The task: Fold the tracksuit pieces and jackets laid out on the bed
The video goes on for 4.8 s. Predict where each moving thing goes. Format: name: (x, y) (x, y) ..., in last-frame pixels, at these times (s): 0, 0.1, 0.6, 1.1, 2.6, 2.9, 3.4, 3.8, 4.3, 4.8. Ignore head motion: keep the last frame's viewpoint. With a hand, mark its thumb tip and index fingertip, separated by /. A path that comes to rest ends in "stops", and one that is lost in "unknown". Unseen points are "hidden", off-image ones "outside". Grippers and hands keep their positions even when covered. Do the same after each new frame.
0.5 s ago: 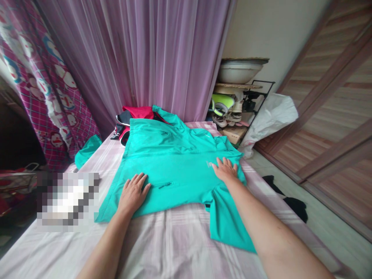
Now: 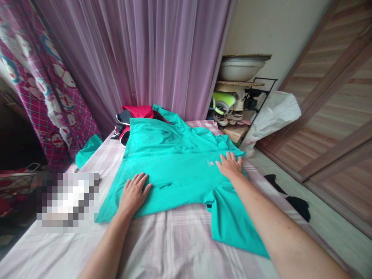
left hand: (150, 185)/(148, 175) (150, 185)/(148, 175) (150, 184)/(149, 175) (150, 184)/(148, 175) (175, 204)/(171, 182) (159, 193)/(155, 178) (135, 184)/(128, 176) (136, 183)/(130, 176) (143, 184)/(139, 174) (146, 185)/(144, 176)

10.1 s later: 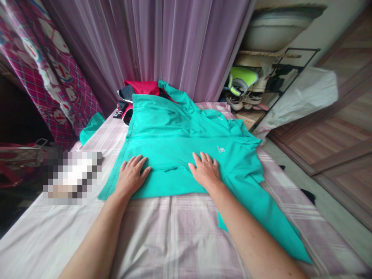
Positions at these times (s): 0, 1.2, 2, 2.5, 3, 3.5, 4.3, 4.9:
right hand: (190, 163)/(194, 154) (191, 164)/(197, 156) (192, 163)/(200, 155) (192, 163)/(200, 156) (191, 164)/(192, 158) (192, 164)/(193, 160) (192, 164)/(194, 157) (200, 154)/(204, 142)

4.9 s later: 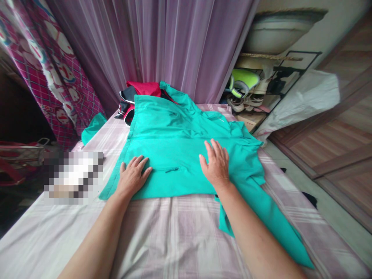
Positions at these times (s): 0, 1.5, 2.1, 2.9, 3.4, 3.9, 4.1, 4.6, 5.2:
turquoise jacket: (183, 146) (183, 146) (183, 146) (186, 144) (187, 147) (183, 139) (180, 134) (183, 135) (187, 154)
left hand: (150, 168)/(148, 159) (153, 161)/(154, 153) (136, 167)/(136, 157) (137, 165)/(136, 157) (131, 197)/(136, 177) unknown
right hand: (201, 155)/(205, 143) (202, 161)/(206, 153) (204, 161)/(206, 154) (254, 175)/(256, 174) (268, 198)/(268, 196) (263, 136)/(259, 135) (248, 122)/(244, 124) (238, 146)/(240, 150) (248, 173)/(246, 159)

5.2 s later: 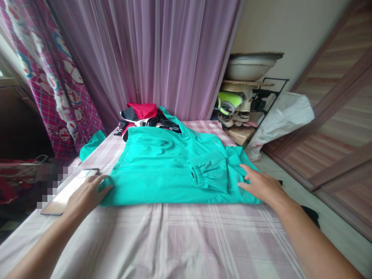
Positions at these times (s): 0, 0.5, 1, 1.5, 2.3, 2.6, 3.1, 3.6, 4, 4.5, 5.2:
left hand: (111, 184)/(109, 178) (136, 183)/(136, 173) (135, 185)/(136, 174) (134, 183)/(134, 172) (158, 184)/(158, 173) (162, 187)/(162, 175) (146, 189)/(146, 176) (146, 189)/(147, 177) (146, 189)/(147, 177) (146, 190)/(147, 177) (146, 194)/(147, 179)
right hand: (238, 186)/(235, 172) (217, 180)/(214, 180) (206, 128)/(209, 122) (223, 180)/(221, 172) (200, 180)/(201, 170) (203, 185)/(202, 174) (249, 185)/(250, 187) (251, 172)/(247, 173) (255, 175)/(252, 172) (231, 177)/(229, 180) (189, 135)/(191, 133)

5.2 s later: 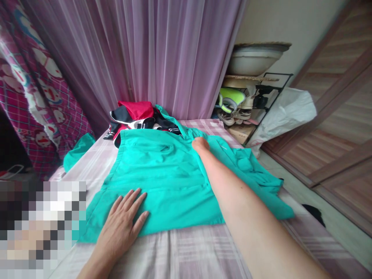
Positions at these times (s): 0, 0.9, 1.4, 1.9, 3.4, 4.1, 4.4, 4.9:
turquoise jacket: (179, 179) (186, 176) stops
left hand: (146, 214)/(146, 194) (146, 210)/(145, 192) (147, 210)/(146, 191) (149, 210)/(147, 191) (113, 225)/(113, 210) stops
right hand: (192, 137)/(193, 135) (258, 189)/(258, 183) (222, 191)/(216, 177) (198, 186)/(200, 171) (235, 198)/(234, 187) stops

